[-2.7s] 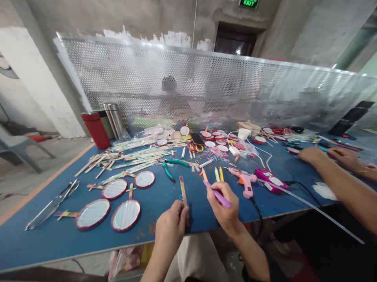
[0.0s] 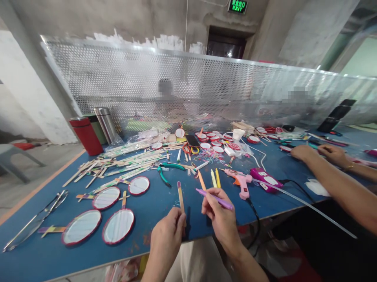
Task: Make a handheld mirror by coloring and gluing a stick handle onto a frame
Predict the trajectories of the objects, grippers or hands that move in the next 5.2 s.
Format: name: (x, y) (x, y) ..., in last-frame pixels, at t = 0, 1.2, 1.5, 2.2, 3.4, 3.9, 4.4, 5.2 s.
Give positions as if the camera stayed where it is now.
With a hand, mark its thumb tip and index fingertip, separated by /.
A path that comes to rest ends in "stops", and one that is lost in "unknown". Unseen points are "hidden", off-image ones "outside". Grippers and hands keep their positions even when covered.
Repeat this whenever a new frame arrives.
purple marker: (216, 200) (204, 181) stops
bright yellow marker: (218, 179) (218, 179) (219, 175) (214, 176) (213, 174) (214, 184) (203, 214) (215, 185)
right hand: (208, 192)/(207, 195) (217, 190)/(214, 180) (216, 190)/(216, 184) (218, 188)/(214, 184) (217, 180)/(214, 174) (217, 182)/(211, 177) (204, 197)/(206, 203) (220, 183)/(214, 179)

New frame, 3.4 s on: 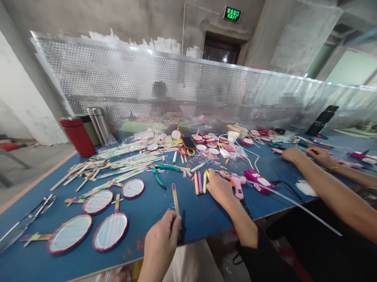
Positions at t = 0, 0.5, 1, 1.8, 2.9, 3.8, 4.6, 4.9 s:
bright yellow marker: (208, 175) (210, 184) (206, 211) (212, 186) (209, 182) (209, 178) stops
right hand: (212, 182)/(209, 175) (212, 183)/(206, 179) (199, 199)/(201, 205) (215, 185)/(209, 180) (209, 187)/(211, 188) (209, 188)/(206, 191) (207, 185)/(205, 187) (201, 182)/(200, 184)

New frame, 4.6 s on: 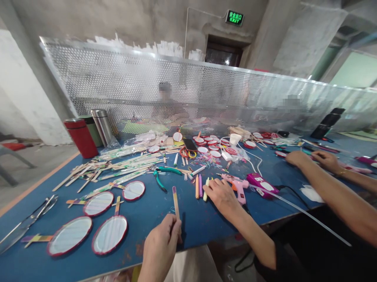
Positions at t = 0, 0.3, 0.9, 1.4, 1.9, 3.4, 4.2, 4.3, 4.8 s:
purple marker: (200, 186) (200, 186) (196, 190) (206, 211) (194, 218) (193, 218) (193, 188) stops
bright yellow marker: (212, 179) (211, 181) (209, 185) (206, 190) stops
right hand: (208, 188)/(206, 191) (203, 186)/(201, 187) (200, 185)/(196, 187) (203, 204)/(201, 205) (188, 211)/(188, 212) (189, 212)/(188, 211) (221, 176)/(215, 171) (224, 177)/(220, 174) (189, 188)/(194, 188)

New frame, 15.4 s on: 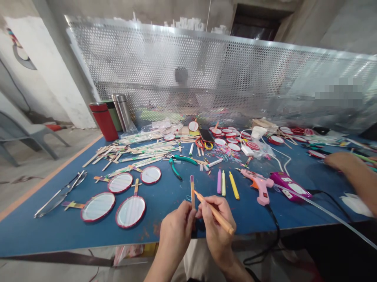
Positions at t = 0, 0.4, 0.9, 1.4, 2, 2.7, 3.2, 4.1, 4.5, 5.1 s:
orange marker: (215, 213) (216, 213) (217, 212) (216, 214) (217, 218) (222, 213) (233, 183) (236, 185) (229, 179) (226, 176)
bright yellow marker: (234, 186) (234, 186) (234, 186) (234, 186) (234, 186) (234, 186) (232, 185) (230, 183) (225, 181) (223, 178)
right hand: (205, 202)/(204, 203) (206, 203)/(205, 203) (207, 203)/(206, 204) (206, 203)/(205, 206) (207, 206)/(206, 209) (212, 203)/(210, 202) (238, 184)/(228, 177) (225, 192)/(235, 182) (227, 192)/(228, 181) (232, 193)/(227, 183)

